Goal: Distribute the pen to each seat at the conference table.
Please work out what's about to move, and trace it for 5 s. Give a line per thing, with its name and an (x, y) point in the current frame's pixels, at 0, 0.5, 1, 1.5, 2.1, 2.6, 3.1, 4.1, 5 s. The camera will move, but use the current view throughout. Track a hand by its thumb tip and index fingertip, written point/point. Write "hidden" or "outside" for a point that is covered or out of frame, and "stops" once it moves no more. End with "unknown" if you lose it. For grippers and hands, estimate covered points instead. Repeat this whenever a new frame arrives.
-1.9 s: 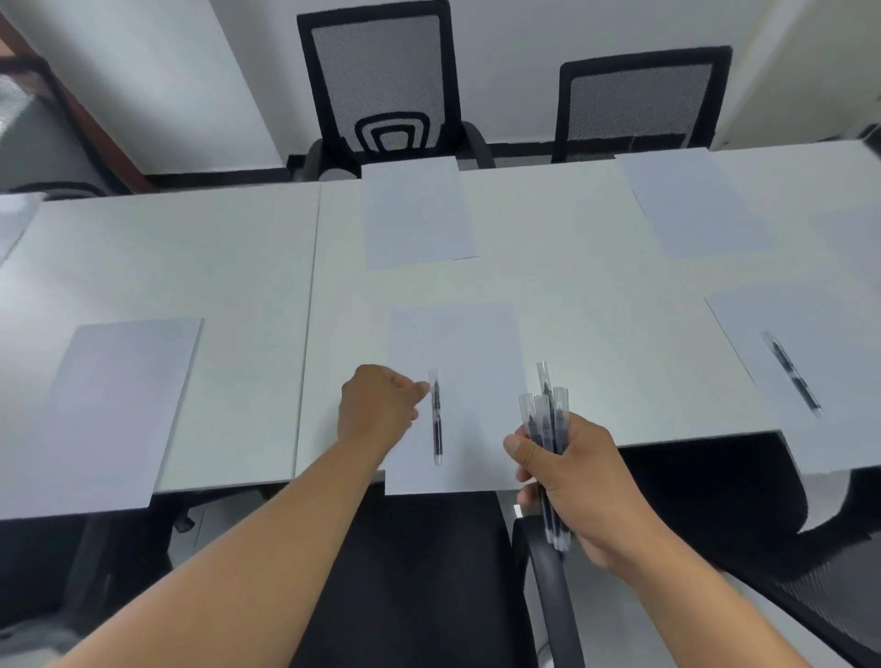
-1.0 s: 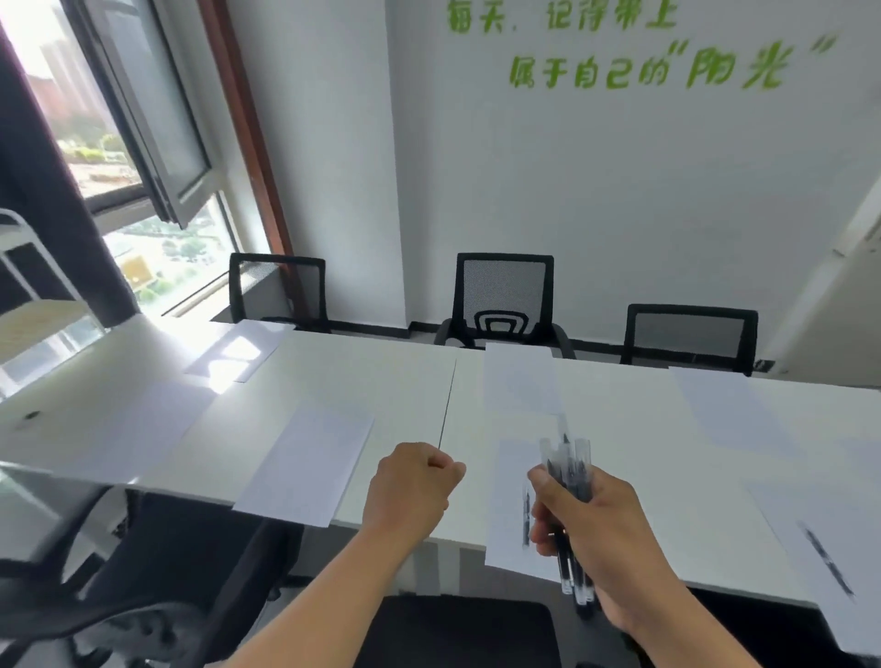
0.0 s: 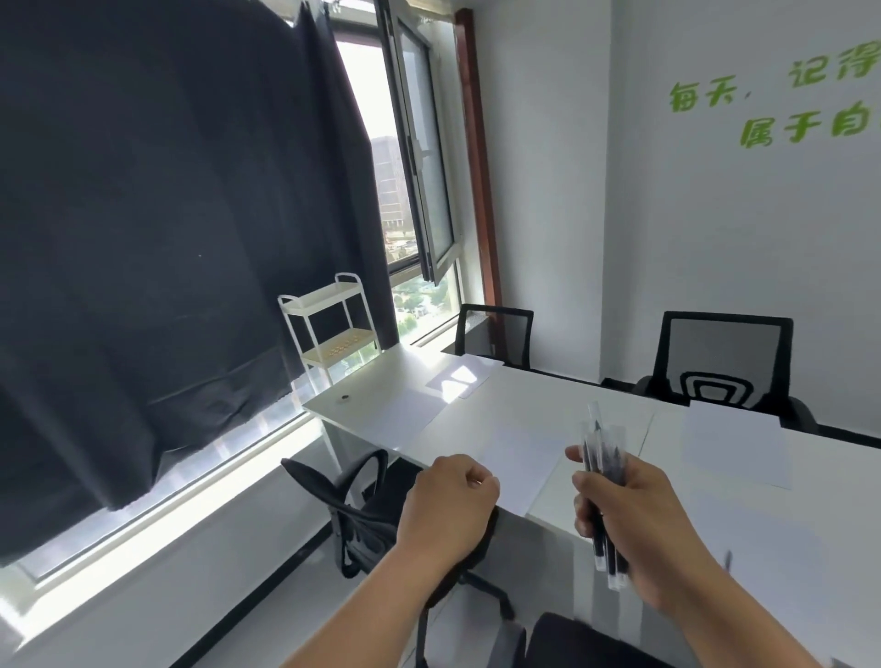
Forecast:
bunch of black pens: (606, 499) (455, 445) (413, 428) (468, 411) (510, 431) (517, 450) (529, 461) (524, 460) (464, 376)
black pen with clear cap: hidden hidden hidden hidden (504, 431) (508, 451) (506, 464) (504, 466) hidden
left hand: (492, 474)/(494, 484) (403, 420)/(405, 428) (384, 394)/(384, 401) (453, 379)/(451, 390) (507, 403)/(504, 408) (512, 427)/(509, 433) (513, 441)/(508, 447) (510, 446)/(503, 444) (446, 359)/(443, 363)
right hand: (582, 484)/(567, 458) (440, 426)/(442, 429) (405, 410)/(407, 414) (461, 396)/(463, 400) (503, 417)/(505, 421) (513, 436)/(512, 441) (525, 448)/(524, 454) (518, 447)/(518, 453) (454, 363)/(456, 374)

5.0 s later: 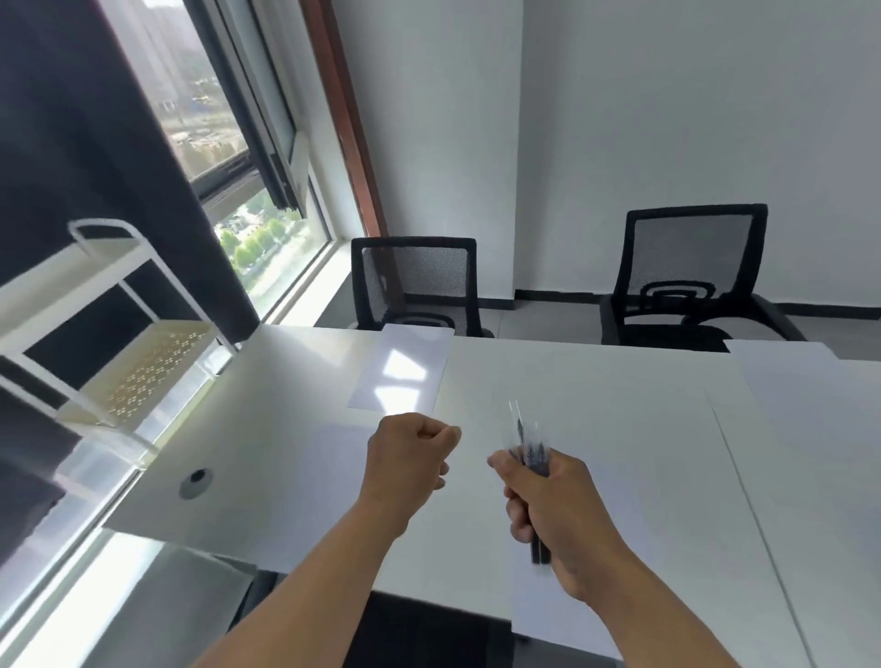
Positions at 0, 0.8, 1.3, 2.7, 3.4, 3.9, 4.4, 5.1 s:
bunch of black pens: (533, 486) (289, 506) (275, 516) (374, 540) (384, 552) (390, 554) (476, 584) hidden
black pen with clear cap: hidden hidden hidden (330, 507) (332, 507) (309, 519) (309, 519) hidden
left hand: (451, 433)/(450, 448) (257, 451)/(258, 470) (273, 467)/(273, 481) (340, 469)/(326, 480) (345, 473)/(328, 482) (347, 463)/(318, 473) (402, 413)/(371, 439) unknown
right hand: (496, 458)/(502, 478) (271, 479)/(269, 488) (266, 485)/(260, 499) (372, 502)/(362, 519) (381, 511)/(371, 529) (386, 512)/(375, 528) (468, 527)/(452, 538) unknown

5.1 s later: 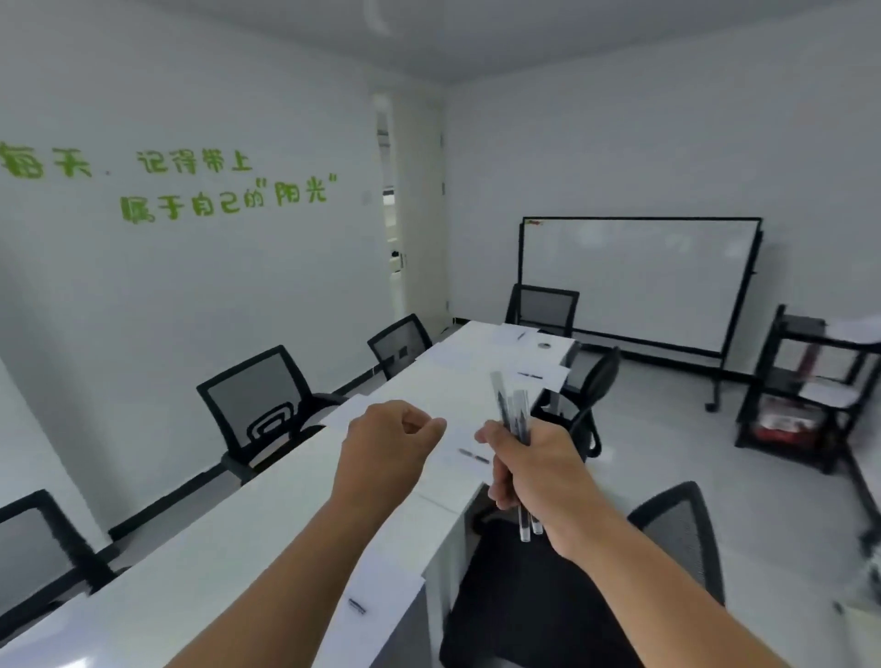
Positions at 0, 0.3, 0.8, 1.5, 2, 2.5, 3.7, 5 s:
bunch of black pens: (518, 455) (743, 446) outside outside outside outside (735, 214) (599, 205)
left hand: (442, 417)/(433, 428) (647, 397)/(635, 404) outside outside outside (856, 221)/(854, 227) (710, 210)/(708, 214) (586, 204)/(587, 207)
right hand: (490, 429)/(480, 445) (704, 412)/(690, 438) outside outside outside outside (728, 211)/(724, 214) (594, 203)/(592, 206)

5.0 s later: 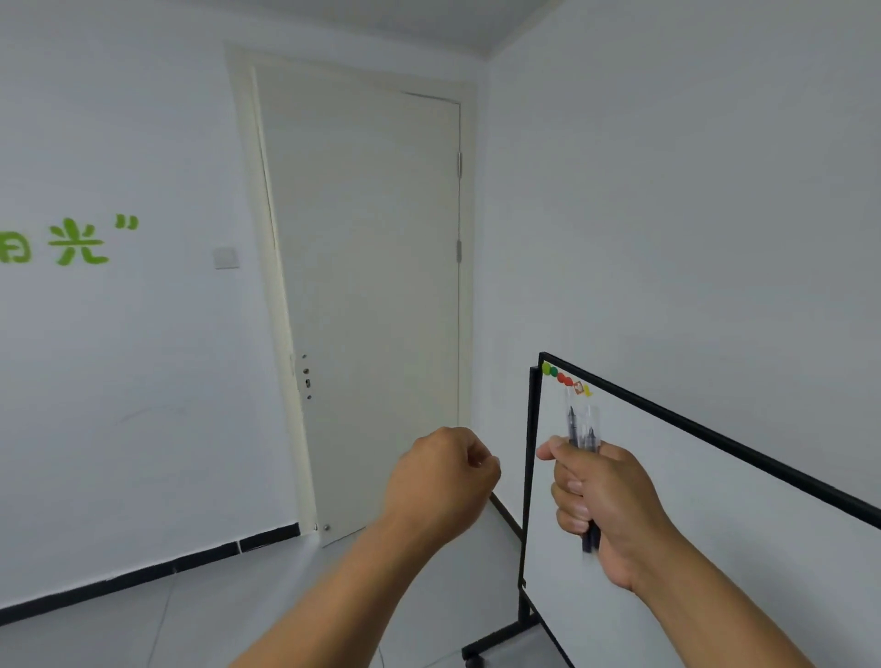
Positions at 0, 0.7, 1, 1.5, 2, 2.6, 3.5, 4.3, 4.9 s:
bunch of black pens: (585, 471) (412, 366) (370, 331) (280, 310) (147, 325) outside outside outside outside
left hand: (486, 456)/(488, 470) (365, 362)/(367, 371) (325, 328)/(326, 336) (242, 316)/(243, 322) (115, 333)/(116, 339) outside outside outside outside
right hand: (554, 451)/(541, 461) (395, 358)/(390, 367) (355, 324)/(351, 332) (266, 306)/(264, 312) (127, 322)/(129, 329) outside outside outside outside

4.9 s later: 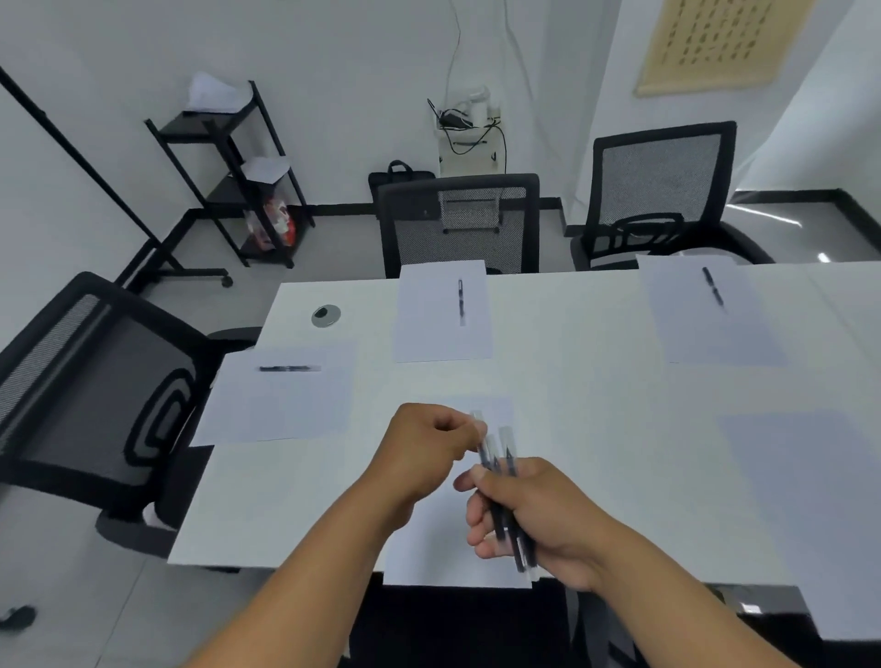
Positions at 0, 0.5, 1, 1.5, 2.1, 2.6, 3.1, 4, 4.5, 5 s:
bunch of black pens: (508, 496) (538, 516) (556, 519) (561, 528) (586, 541) (789, 651) hidden hidden outside outside
black pen with clear cap: (490, 475) (454, 488) (455, 491) (461, 487) stops
left hand: (476, 426)/(475, 447) (452, 452)/(432, 460) (455, 456)/(442, 461) (455, 465)/(445, 468) (478, 460)/(468, 467) (662, 487)/(651, 492) unknown
right hand: (474, 470)/(463, 492) (514, 477)/(499, 496) (534, 480)/(518, 499) (540, 489)/(522, 505) (562, 491)/(542, 509) (757, 577)/(719, 588) unknown

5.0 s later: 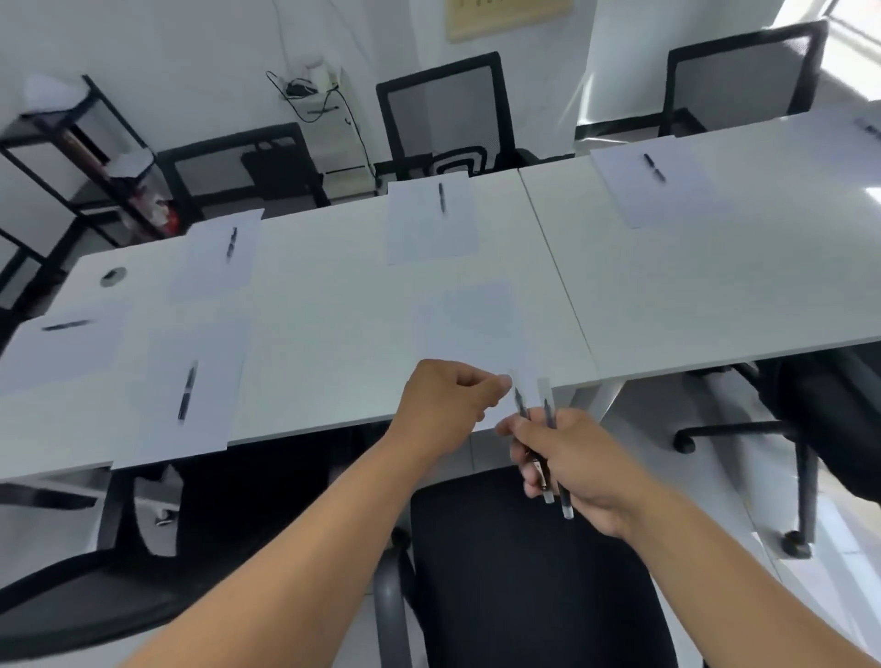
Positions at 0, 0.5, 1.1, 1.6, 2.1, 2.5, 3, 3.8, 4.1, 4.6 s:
bunch of black pens: (548, 448) (547, 432) (564, 440) (569, 457) (587, 476) (586, 466) (715, 464) hidden hidden hidden
black pen with clear cap: (533, 443) (515, 407) (474, 375) (465, 371) (466, 365) (480, 371) (480, 371) (480, 371) (480, 371) hidden
left hand: (503, 376)/(500, 395) (500, 367)/(498, 376) (474, 348)/(458, 355) (464, 344)/(442, 349) (472, 339)/(447, 346) (465, 338)/(439, 348) (508, 321)/(481, 353) unknown
right hand: (514, 422)/(502, 437) (513, 404)/(500, 415) (535, 421)/(520, 434) (540, 436)/(526, 448) (557, 452)/(541, 462) (553, 439)/(537, 453) (657, 418)/(630, 440) unknown

